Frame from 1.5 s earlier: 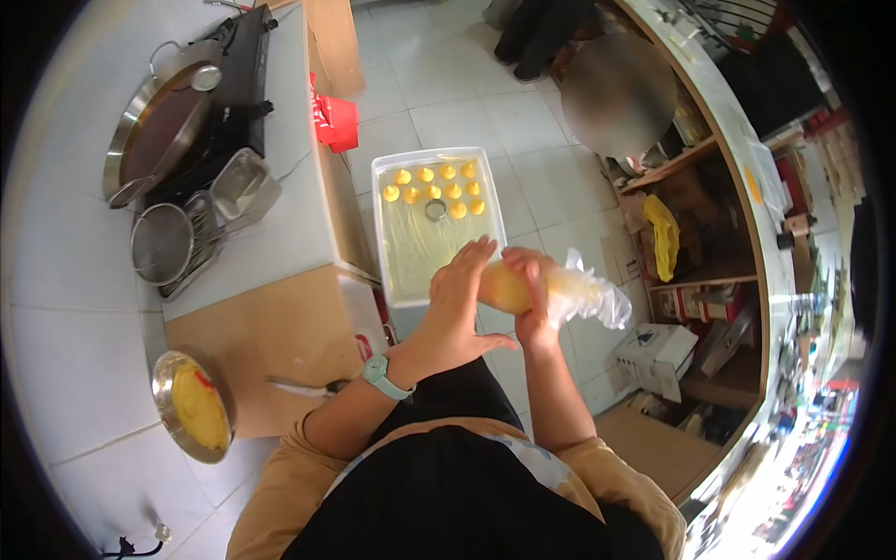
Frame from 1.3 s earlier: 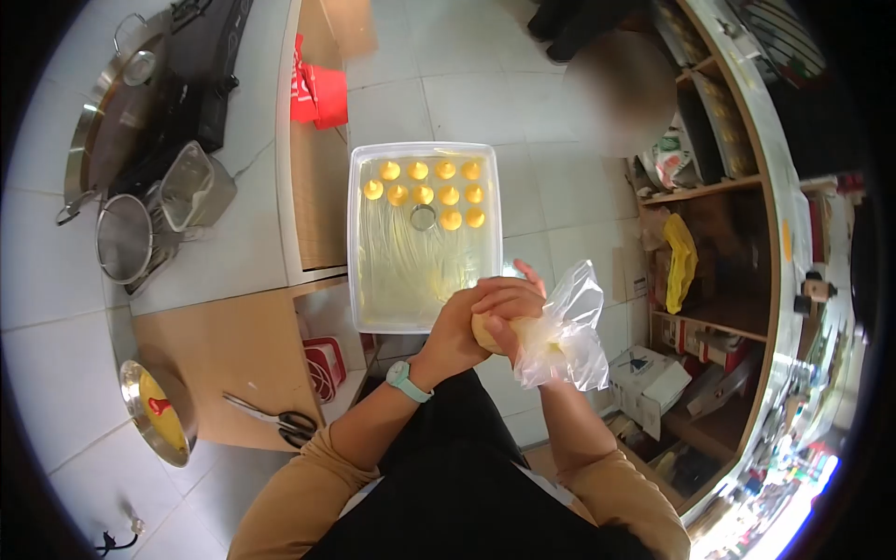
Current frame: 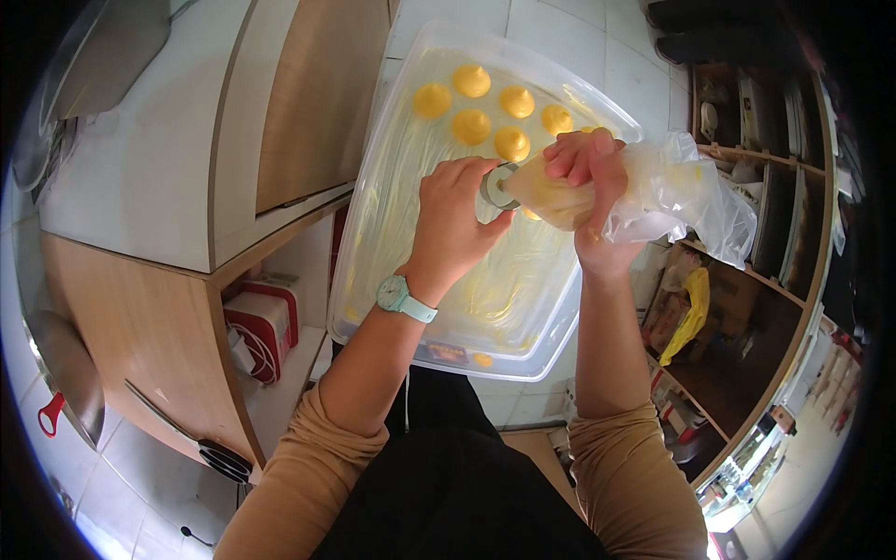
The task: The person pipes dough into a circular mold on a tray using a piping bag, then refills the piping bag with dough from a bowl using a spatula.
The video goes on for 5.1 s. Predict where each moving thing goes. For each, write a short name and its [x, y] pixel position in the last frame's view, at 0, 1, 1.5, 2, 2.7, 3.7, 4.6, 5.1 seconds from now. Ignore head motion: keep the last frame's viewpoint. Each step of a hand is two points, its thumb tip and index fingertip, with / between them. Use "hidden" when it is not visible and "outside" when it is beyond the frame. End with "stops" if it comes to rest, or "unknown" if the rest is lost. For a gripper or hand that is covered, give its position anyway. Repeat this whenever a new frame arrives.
clear piping bag of yellow dough: [581, 192] [567, 193] [567, 192] [567, 193] [636, 185] [489, 159] [483, 159] [491, 162]
small metal ring mold: [504, 186] [501, 187] [501, 187] [501, 187] [468, 177] [451, 170] stops
left hand: [506, 214]/[499, 168] [505, 214]/[498, 169] [506, 215]/[498, 170] [506, 215]/[497, 169] [480, 202]/[461, 153] [460, 197]/[442, 148] stops
right hand: [583, 149]/[572, 162] [591, 147]/[577, 176] [596, 146]/[581, 182] [597, 146]/[582, 181] [741, 170]/[708, 203] [489, 131]/[486, 96] [493, 124]/[504, 139] [533, 108]/[534, 167]

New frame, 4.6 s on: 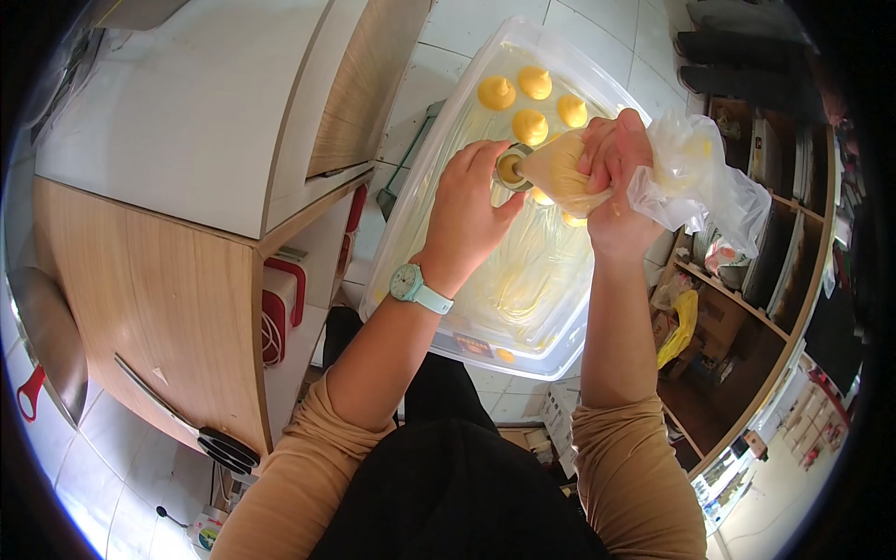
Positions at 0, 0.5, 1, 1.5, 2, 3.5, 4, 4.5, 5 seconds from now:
clear piping bag of yellow dough: [585, 168] [591, 173] [679, 203] [674, 201] [652, 167] [531, 116] [538, 118] [572, 129] [645, 170]
small metal ring mold: [514, 167] [515, 168] [496, 143] [486, 135] [484, 131] [472, 132] [472, 132] [472, 132] [490, 132]
left hand: [519, 194]/[509, 144] [519, 193]/[510, 144] [487, 176]/[485, 123] [476, 161]/[475, 117] [475, 159]/[474, 113] [427, 169]/[434, 136] [427, 169]/[434, 136] [445, 176]/[452, 118] [469, 155]/[484, 109]
right hand: [600, 139]/[610, 155] [641, 135]/[626, 185] [765, 210]/[742, 251] [757, 202]/[737, 246] [756, 155]/[732, 208] [537, 62]/[547, 118] [536, 99]/[537, 103] [655, 95]/[638, 135] [721, 159]/[701, 200]

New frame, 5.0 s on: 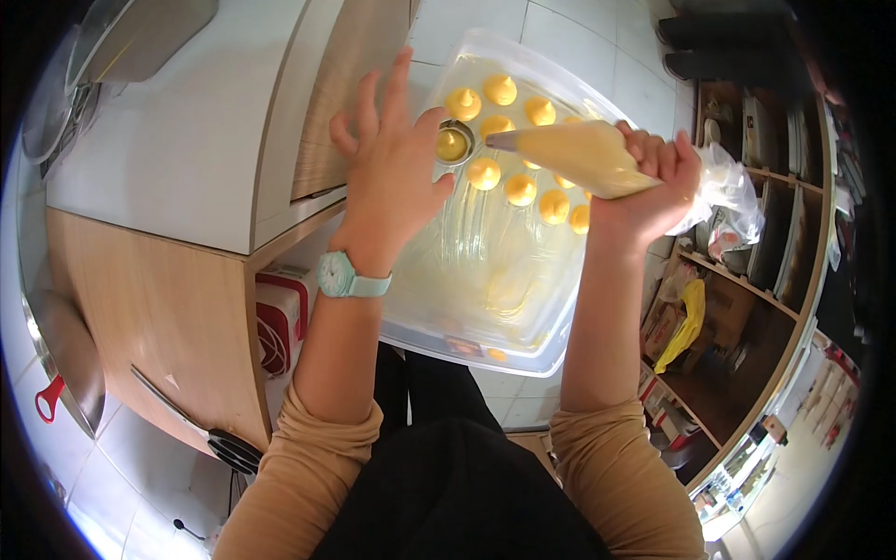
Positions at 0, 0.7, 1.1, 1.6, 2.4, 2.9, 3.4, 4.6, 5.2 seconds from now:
clear piping bag of yellow dough: [602, 158] [487, 124] [618, 165] [697, 283] [687, 341] [671, 324] [647, 297] [645, 297] [657, 306]
small metal ring mold: [452, 143] [445, 144] [445, 144] [468, 143] [588, 263] [588, 264] [584, 263] hidden [590, 265]
left hand: [434, 166]/[442, 123] [384, 190]/[379, 158] [435, 179]/[430, 130] [464, 172]/[462, 119] [581, 282]/[593, 247] stops
right hand: [679, 136]/[663, 180] [505, 68]/[511, 121] [707, 162]/[689, 206] [743, 292]/[731, 324] [731, 353]/[713, 376] [713, 329]/[685, 345] [650, 296]/[654, 292] [649, 298]/[655, 287] [716, 315]/[691, 331]

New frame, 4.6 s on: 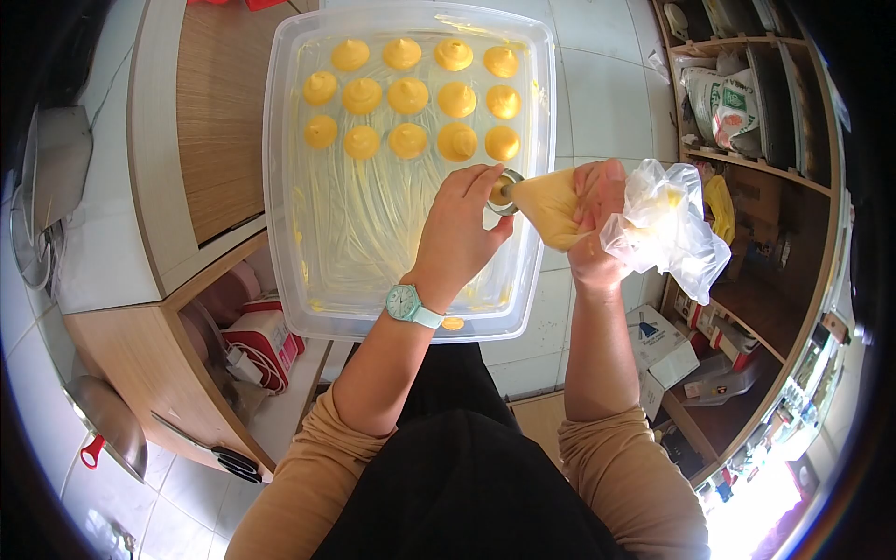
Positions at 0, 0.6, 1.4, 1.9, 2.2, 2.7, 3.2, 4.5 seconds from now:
clear piping bag of yellow dough: [571, 209] [613, 215] [525, 212] [481, 205] [478, 206] [494, 209] [504, 209] [518, 267]
small metal ring mold: hidden [504, 192] [452, 192] [449, 192] [447, 191] [448, 192] hidden [370, 195]
right hand: [575, 207]/[584, 190] [706, 205]/[676, 238] [626, 169]/[594, 239] [524, 170]/[520, 227] [503, 198]/[514, 208] [506, 197]/[520, 208] [515, 189]/[523, 201] [634, 216]/[591, 306]

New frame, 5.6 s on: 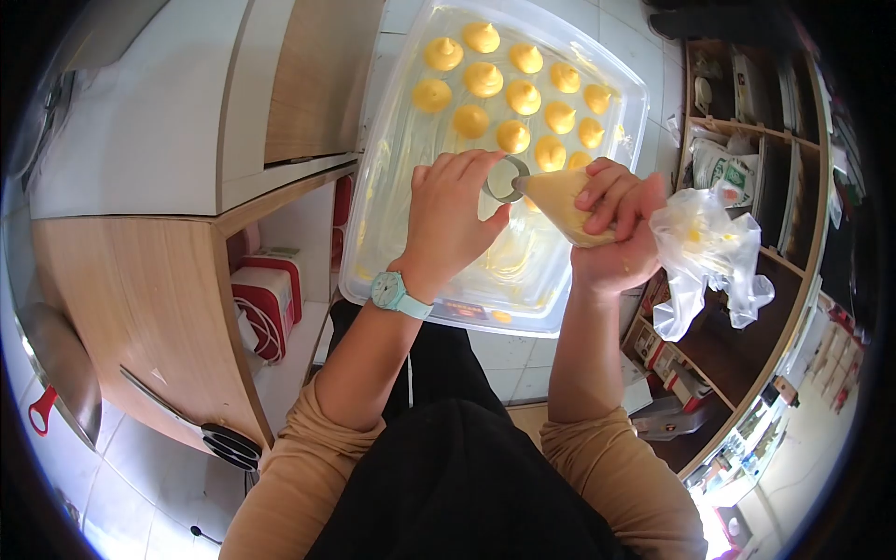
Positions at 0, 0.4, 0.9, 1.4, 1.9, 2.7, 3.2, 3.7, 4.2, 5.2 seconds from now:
clear piping bag of yellow dough: [581, 206] [563, 197] [559, 195] [560, 196] [564, 197] [617, 206] [510, 181] [485, 178] [490, 179] [587, 177]
small metal ring mold: [505, 178] [507, 180] [507, 180] [507, 180] [506, 180] [459, 167] stops
right hand: [655, 192]/[622, 233] [618, 175]/[593, 220] [613, 175]/[591, 219] [616, 172]/[594, 218] [639, 180]/[610, 219] [721, 205]/[692, 249] [574, 165]/[554, 198] [516, 145]/[508, 169] [503, 159]/[514, 164] [699, 168]/[673, 214]

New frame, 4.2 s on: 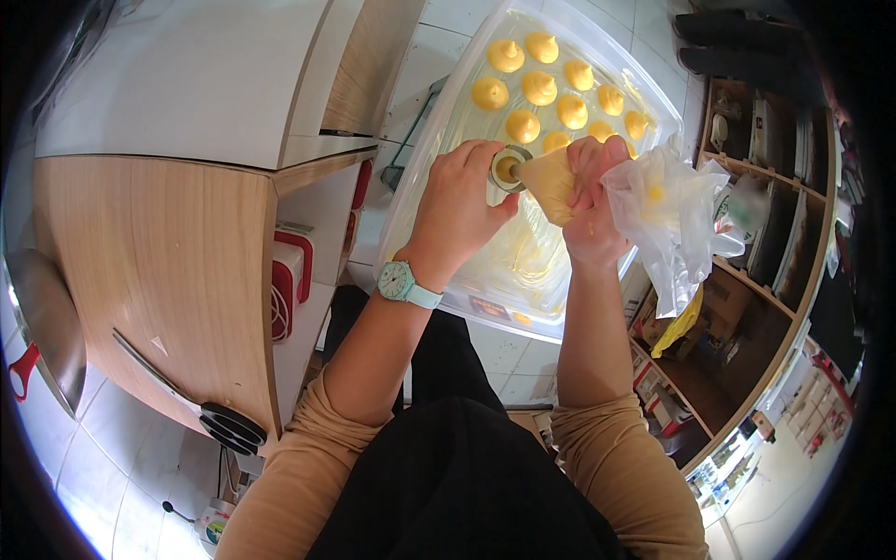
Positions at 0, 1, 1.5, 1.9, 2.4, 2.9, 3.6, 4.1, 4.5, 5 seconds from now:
clear piping bag of yellow dough: [563, 186] [635, 199] [645, 214] [643, 212] [623, 181] [502, 122] [496, 126] [503, 127] [505, 128] [616, 154]
small metal ring mold: [511, 168] [515, 166] [474, 138] stops
left hand: [512, 195]/[503, 148] [510, 197]/[501, 143] [474, 170]/[456, 127] [475, 165]/[456, 124] [471, 166]/[456, 129] [451, 222]/[448, 207] [430, 212]/[425, 198] [430, 212]/[426, 198] [431, 210]/[426, 198] [463, 177]/[462, 119]
right hand: [579, 171]/[586, 177] [731, 207]/[706, 244] [740, 220]/[714, 258] [738, 216]/[713, 257] [743, 181]/[708, 230] [515, 70]/[524, 108] [509, 80]/[525, 96] [526, 92]/[532, 92] [522, 93]/[527, 96] [703, 150]/[686, 187]

